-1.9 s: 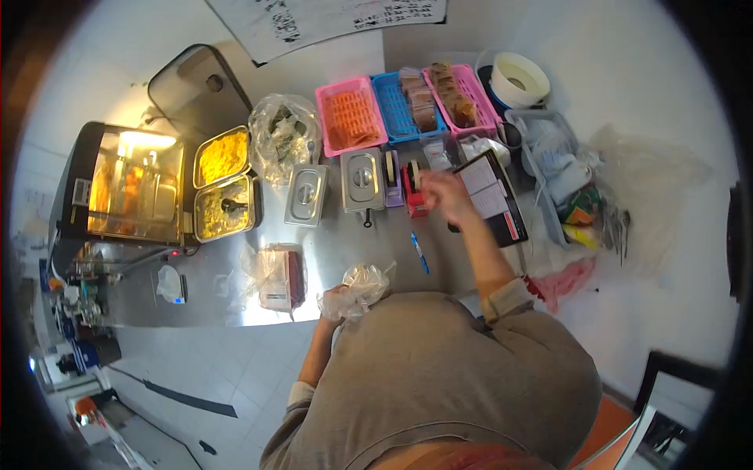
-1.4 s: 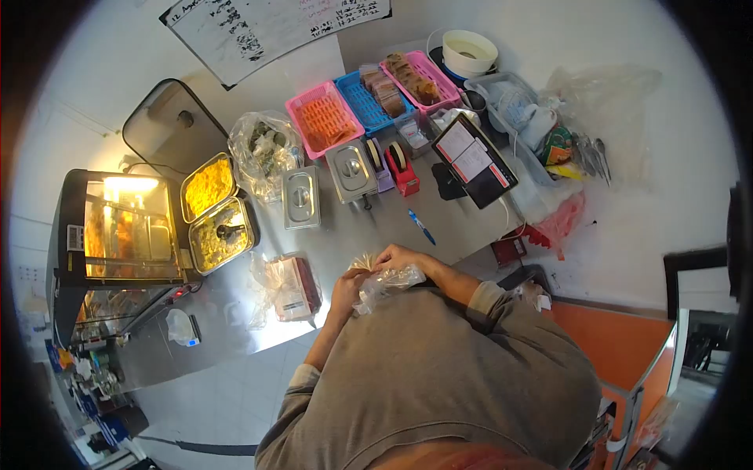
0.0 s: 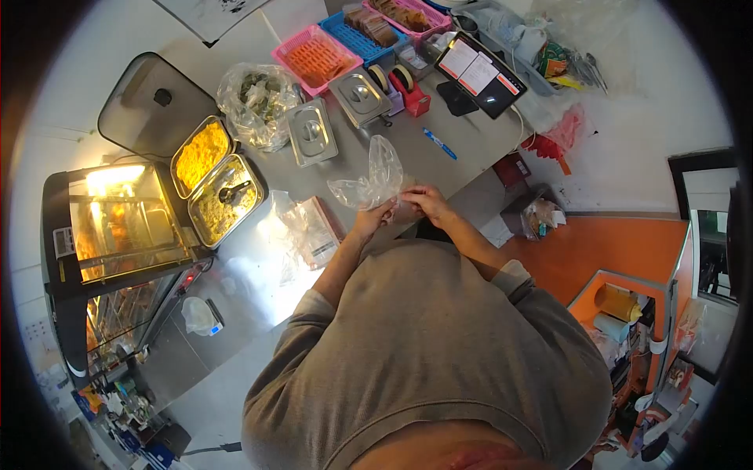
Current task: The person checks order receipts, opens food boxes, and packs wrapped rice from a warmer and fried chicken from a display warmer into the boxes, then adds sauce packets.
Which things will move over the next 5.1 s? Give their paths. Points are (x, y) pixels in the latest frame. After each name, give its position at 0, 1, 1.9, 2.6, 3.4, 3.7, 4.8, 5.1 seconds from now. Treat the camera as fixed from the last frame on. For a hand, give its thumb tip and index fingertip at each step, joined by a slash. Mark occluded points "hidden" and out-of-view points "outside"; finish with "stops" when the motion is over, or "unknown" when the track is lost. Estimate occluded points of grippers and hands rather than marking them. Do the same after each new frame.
clear plastic bag of wrapped food: (384, 194) (382, 190) (373, 177) (382, 188) stops
white receipt with QR code: hidden hidden hidden hidden hidden hidden (635, 331) (618, 366)
left hand: (394, 199)/(395, 205) (387, 198)/(392, 203) (377, 212)/(363, 200) (453, 244)/(445, 241) (550, 363)/(553, 357) (559, 351)/(562, 344) (616, 355)/(624, 335) (611, 351)/(619, 329)
right hand: (403, 195)/(401, 196) (404, 209)/(405, 207) (447, 95)/(451, 72) (490, 234)/(490, 235) (550, 367)/(548, 369) (581, 373)/(578, 374) (632, 340)/(633, 331) (617, 370)/(617, 365)

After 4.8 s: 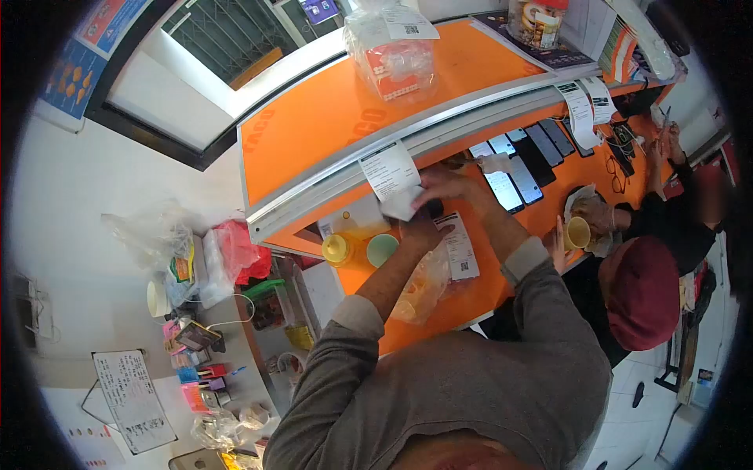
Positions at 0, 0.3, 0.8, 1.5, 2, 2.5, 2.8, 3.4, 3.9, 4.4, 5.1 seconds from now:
white receipt with QR code: (402, 202) (476, 218) (388, 218) (345, 188) (330, 164) (332, 198) (416, 146) (435, 154) (416, 158) stops
white printed receipt: hidden hidden hidden hidden hidden hidden hidden (471, 211) (404, 213) (299, 353) (242, 393)
white printed receipt: hidden hidden hidden hidden hidden hidden hidden hidden (285, 12) (285, 12) (220, 381)
left hand: (452, 228)/(426, 206) (450, 231)/(423, 209) (325, 164)/(385, 144) (282, 121)/(259, 120) (373, 224)/(344, 184) (363, 263)/(364, 243) (402, 266)/(390, 241) (477, 180)/(437, 141) (394, 226)/(400, 203) (298, 359)/(288, 349) (251, 404)/(249, 389)
right hand: (418, 205)/(412, 195) (483, 222)/(482, 213) (409, 249)/(432, 185) (362, 211)/(358, 215) (358, 215)/(355, 207) (364, 224)/(360, 219) (441, 168)/(441, 166) (478, 195)/(469, 195) (415, 229)/(430, 171) (288, 25)/(308, 37) (234, 366)/(224, 350)

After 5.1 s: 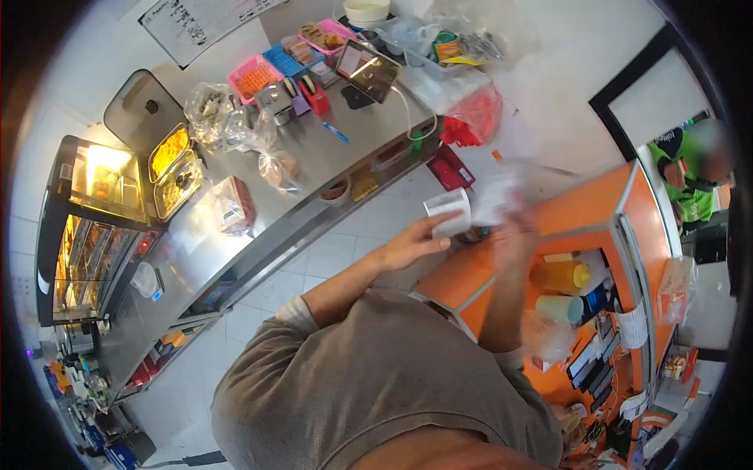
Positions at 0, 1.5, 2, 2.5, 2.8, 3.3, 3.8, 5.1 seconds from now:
white printed receipt: (497, 197) (241, 162) (227, 204) (230, 188) stops
left hand: (447, 236)/(455, 221) (268, 176)/(268, 189) (231, 217)/(238, 226) (246, 210)/(254, 215) (242, 212)/(247, 215) (240, 214)/(246, 218) stops
right hand: (504, 208)/(513, 187) (253, 152)/(247, 155) (236, 184)/(242, 181) (258, 111)/(260, 108) (316, 89)/(319, 94) (319, 91)/(324, 96) (315, 92)/(323, 90) (307, 117)/(306, 121)

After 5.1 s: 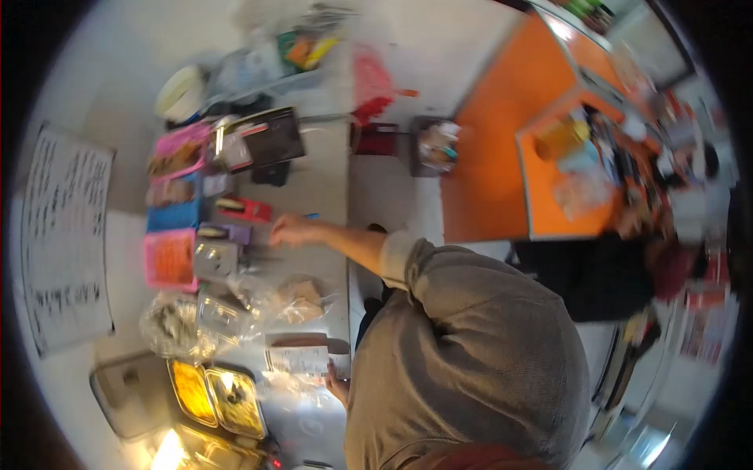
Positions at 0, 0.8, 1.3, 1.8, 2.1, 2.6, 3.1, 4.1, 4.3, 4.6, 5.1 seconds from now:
clear plastic bag of wrapped food: (289, 301) (289, 301) (289, 301) (289, 301) (272, 302) (494, 119) (581, 19) (576, 8) stops
red food box in a clear bag: (296, 360) (296, 360) (296, 360) (299, 387) (329, 418) (424, 355) (449, 151) (574, 21) (573, 14) (563, 16) (642, 44)
white printed receipt: hidden hidden hidden hidden (316, 443) (382, 390) (392, 126) outside outside outside (606, 68)
white printed receipt: (298, 361) (304, 372) (302, 372) (302, 390) (347, 384) (454, 356) (488, 128) (577, 6) (575, 1) (570, 6) (652, 46)
left hand: (327, 367)/(332, 361) (328, 371)/(331, 367) (333, 395)/(332, 398) (294, 413)/(286, 408) (323, 443)/(320, 436) (394, 381)/(391, 376) (417, 133)/(402, 132) outside outside outside (606, 75)/(604, 67)
right hand: (273, 242)/(274, 244) (324, 374)/(327, 373) (327, 373)/(333, 370) (341, 362)/(339, 350) (281, 317)/(276, 296) (565, 100)/(559, 93) (601, 2)/(601, 9) (594, 27)/(586, 23) (588, 18)/(587, 17) (577, 15)/(585, 14) (615, 213)/(612, 219)

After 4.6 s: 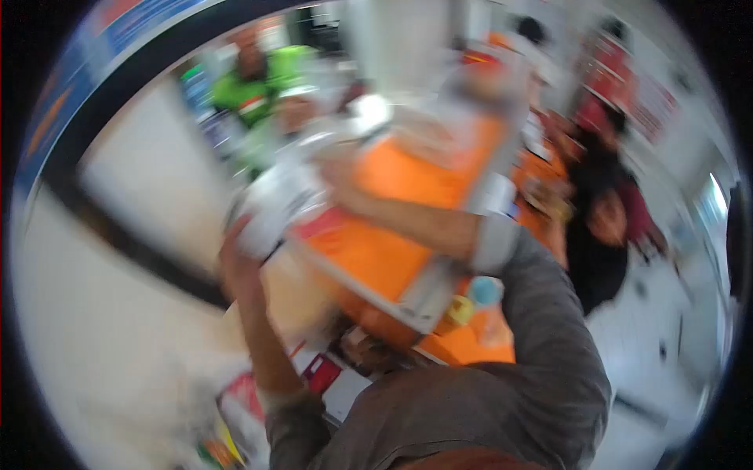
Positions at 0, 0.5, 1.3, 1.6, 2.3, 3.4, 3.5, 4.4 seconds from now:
red food box in a clear bag: (313, 202) (444, 191) (444, 191) (444, 191) (444, 191) hidden hidden hidden
white printed receipt: (261, 217) (430, 314) (503, 305) (500, 307) (495, 307) (495, 307) (495, 306) (471, 322)
white printed receipt: (302, 188) (470, 185) (470, 185) hidden hidden hidden hidden hidden
left hand: (245, 235)/(249, 216) (440, 332)/(429, 321) (488, 329)/(503, 317) (481, 333)/(500, 314) (477, 330)/(495, 313) (477, 331)/(495, 317) (478, 330)/(496, 316) (458, 335)/(449, 316)
right hand: (321, 171)/(325, 148) (551, 328)/(551, 323) (518, 359)/(516, 368) (519, 358)/(518, 368) (517, 358)/(517, 367) (518, 358)/(517, 368) (517, 359)/(517, 368) (507, 340)/(518, 336)

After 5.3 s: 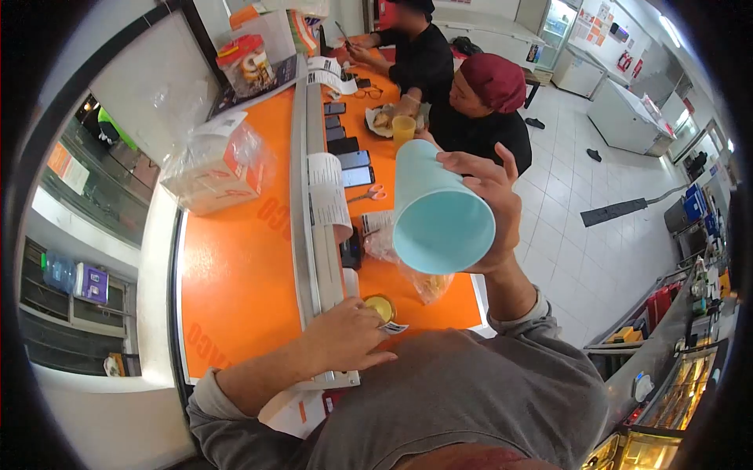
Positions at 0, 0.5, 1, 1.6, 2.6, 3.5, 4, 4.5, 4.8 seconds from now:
white printed receipt: (394, 328) (394, 325) hidden hidden (396, 326) (395, 324) (396, 323) (391, 283) (418, 202)
light blue plastic cup: (437, 211) (461, 187) (591, 300) (549, 311) (376, 265) (371, 264) (371, 264) (371, 264) hidden
clear plastic bag with yellow snack: (421, 275) (421, 275) (421, 275) (421, 275) (421, 275) (421, 275) (416, 262) (462, 253) (498, 250)
left hand: (394, 358)/(377, 337) (394, 355)/(390, 330) (374, 350)/(377, 336) (385, 349)/(384, 332) (391, 356)/(382, 335) (390, 354)/(380, 334) (391, 356)/(381, 336) (404, 334)/(396, 299) (463, 280)/(454, 221)
right hand: (412, 246)/(462, 186) (439, 200)/(525, 177) unknown

